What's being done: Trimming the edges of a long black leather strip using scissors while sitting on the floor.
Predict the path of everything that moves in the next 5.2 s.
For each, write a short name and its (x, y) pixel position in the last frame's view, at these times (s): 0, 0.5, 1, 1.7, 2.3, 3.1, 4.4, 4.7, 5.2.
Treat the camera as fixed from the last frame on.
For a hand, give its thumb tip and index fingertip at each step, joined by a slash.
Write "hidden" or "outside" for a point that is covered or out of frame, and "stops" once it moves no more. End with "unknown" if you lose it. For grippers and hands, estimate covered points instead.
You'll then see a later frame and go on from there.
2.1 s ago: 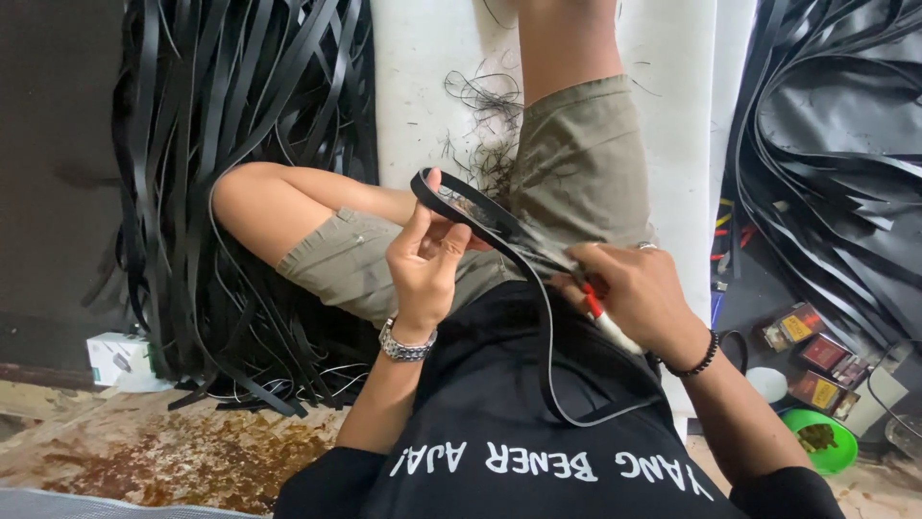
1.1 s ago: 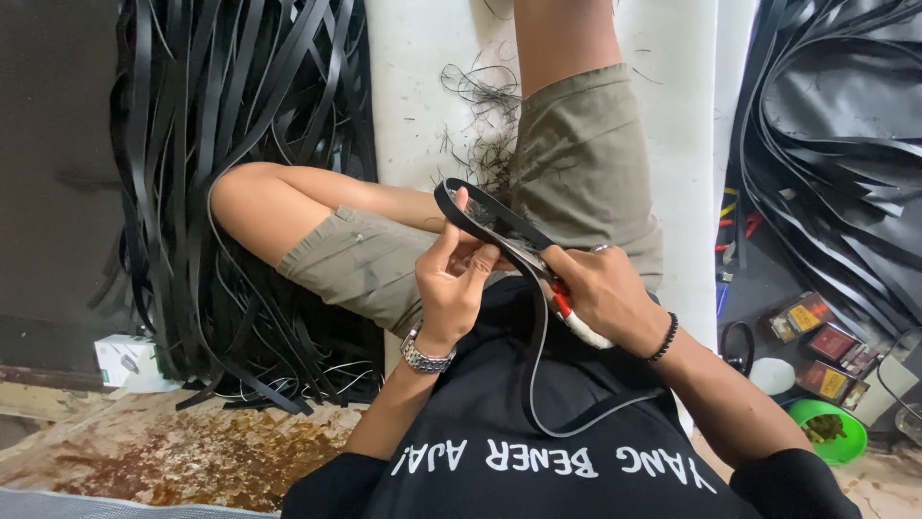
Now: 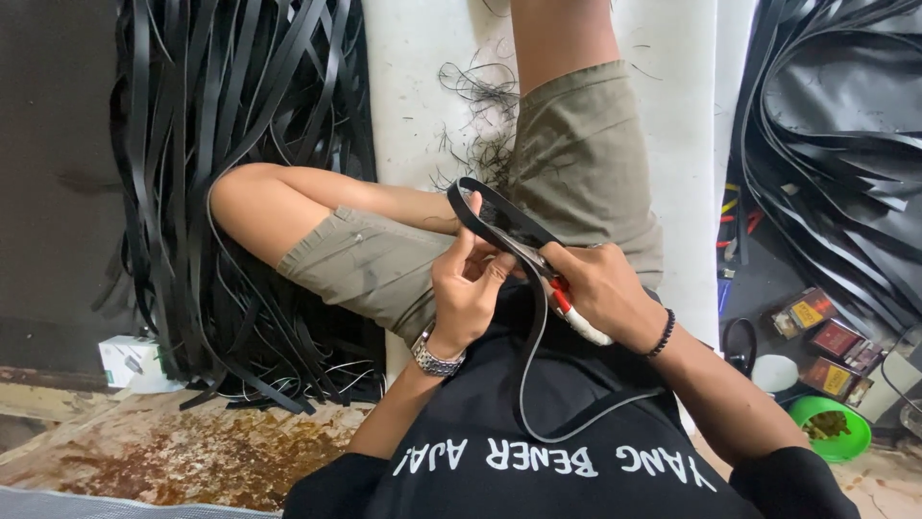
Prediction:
long black leather strip: (494, 238) (495, 224) (468, 219) (473, 217) (473, 217) (452, 225) (432, 211) (443, 211) (454, 213)
scissors with red and white handles: (550, 284) (575, 271) (599, 267) (581, 243) (565, 248) (594, 251) (576, 296) stops
left hand: (515, 251)/(487, 200) (499, 235)/(459, 180) (449, 200)/(404, 143) (471, 222)/(433, 165) (473, 226)/(438, 167) (435, 211)/(401, 158) (425, 218)/(365, 178) (442, 218)/(378, 170) (457, 225)/(388, 163)
right hand: (547, 285)/(563, 280) (540, 262)/(543, 268) (558, 261)/(562, 275) (549, 238)/(551, 220) (541, 248)/(538, 229) (568, 255)/(566, 239) (538, 313)/(558, 308) (538, 297)/(555, 311) (540, 300)/(546, 293)

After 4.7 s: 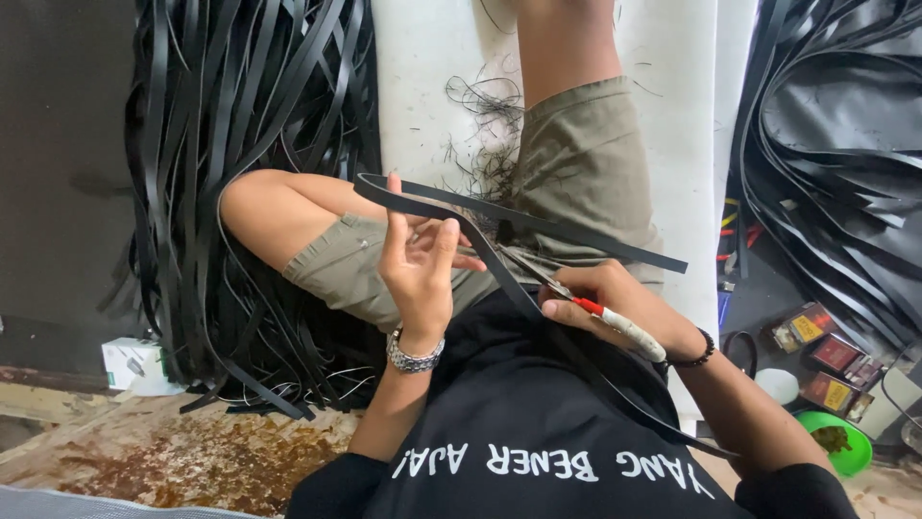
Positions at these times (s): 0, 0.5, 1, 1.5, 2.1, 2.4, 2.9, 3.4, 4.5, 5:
long black leather strip: (449, 215) (460, 217) (458, 218) (459, 217) (463, 221) (461, 218) (452, 216) (464, 224) (477, 235) (482, 234)
left hand: (448, 221)/(387, 173) (463, 229)/(397, 166) (466, 234)/(395, 164) (463, 231)/(383, 173) (472, 234)/(390, 180) (468, 231)/(386, 181) (457, 226)/(367, 183) (472, 235)/(390, 181) (502, 258)/(429, 184) (509, 264)/(447, 184)
right hand: (541, 302)/(557, 316) (543, 305)/(548, 298) (548, 302)/(554, 295) (552, 308)/(567, 308) (549, 300)/(564, 298) (546, 301)/(564, 306) (540, 302)/(569, 317) (544, 300)/(565, 308) (555, 292)/(565, 293) (546, 285)/(561, 304)

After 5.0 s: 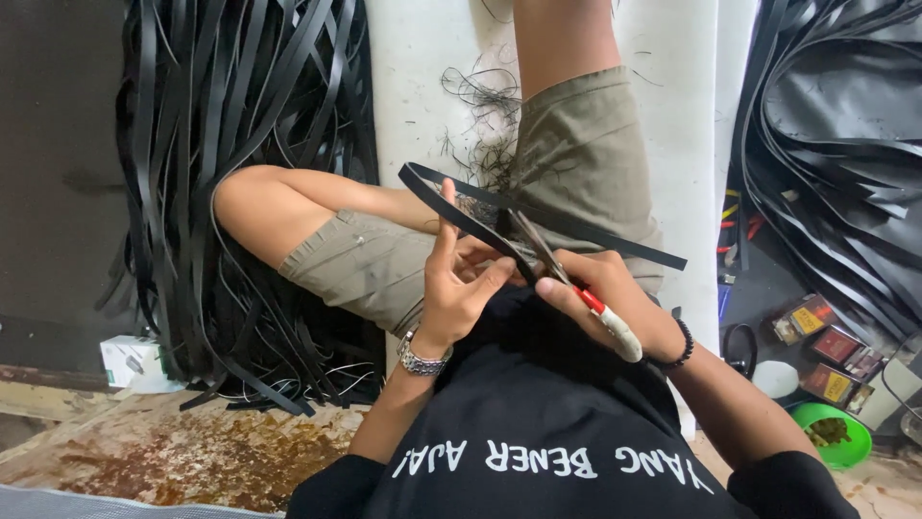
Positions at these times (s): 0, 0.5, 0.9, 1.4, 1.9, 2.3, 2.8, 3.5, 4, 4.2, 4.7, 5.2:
left hand: (506, 260)/(443, 181) (473, 240)/(405, 175) (488, 250)/(420, 189) (487, 249)/(423, 186) (496, 255)/(433, 188) (506, 258)/(444, 189) (508, 259)/(448, 190) (520, 266)/(478, 193) (475, 237)/(433, 177) (490, 246)/(446, 185) (496, 250)/(450, 189) (501, 254)/(457, 193)
right hand: (543, 282)/(559, 301) (547, 285)/(563, 264) (541, 284)/(559, 278) (548, 285)/(557, 281) (546, 283)/(556, 281) (547, 285)/(559, 282) (546, 283)/(562, 281) (536, 278)/(555, 290) (559, 290)/(576, 281) (548, 295)/(563, 286) (550, 292)/(563, 292) (546, 287)/(561, 283)

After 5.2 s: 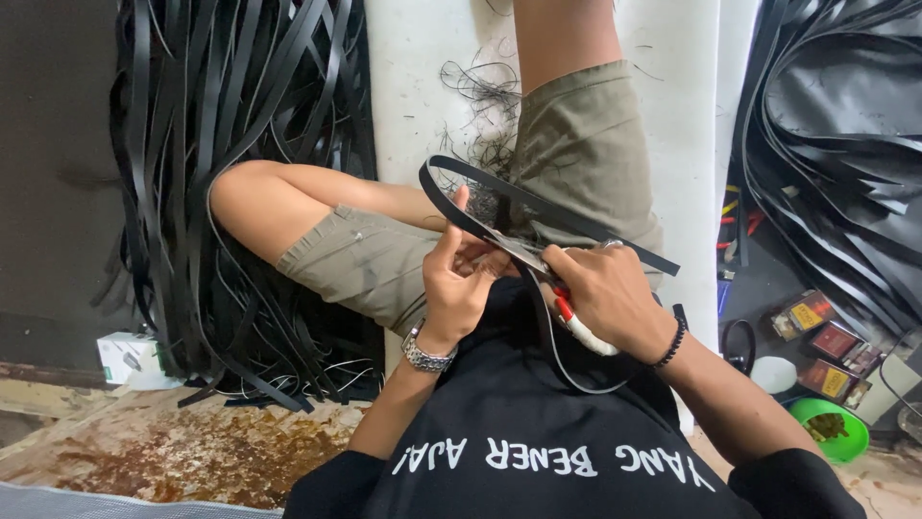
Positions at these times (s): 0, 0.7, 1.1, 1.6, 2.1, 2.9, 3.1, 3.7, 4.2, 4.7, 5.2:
left hand: (501, 251)/(457, 190) (506, 255)/(462, 191) (510, 255)/(464, 191) (458, 226)/(451, 180) (488, 240)/(457, 189) (497, 248)/(471, 195) (499, 249)/(473, 195) (475, 236)/(452, 184) (495, 246)/(467, 194) (495, 246)/(467, 192) (511, 254)/(485, 200)

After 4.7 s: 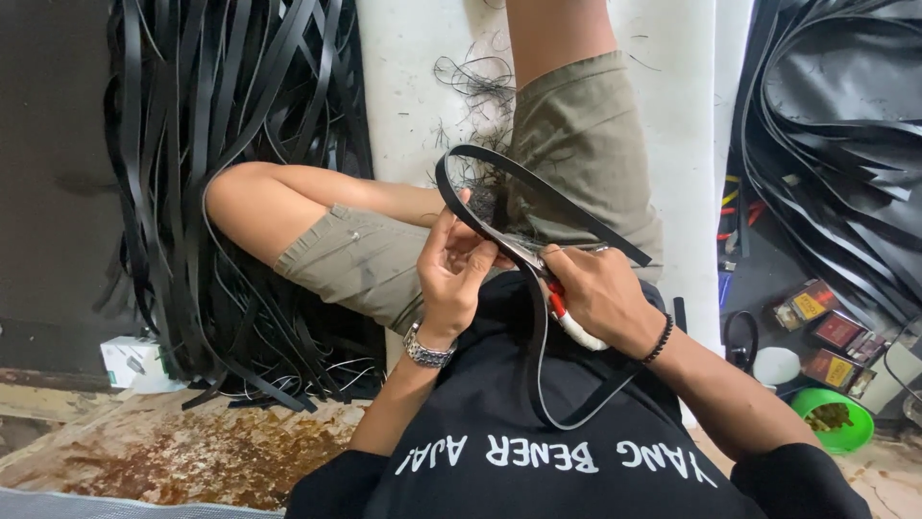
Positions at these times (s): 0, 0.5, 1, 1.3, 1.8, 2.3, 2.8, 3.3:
left hand: (491, 243)/(462, 190) (508, 252)/(481, 198) (491, 245)/(477, 191) (486, 234)/(462, 184) (488, 237)/(461, 186) (493, 241)/(464, 190) (493, 243)/(466, 192) (516, 250)/(492, 197)

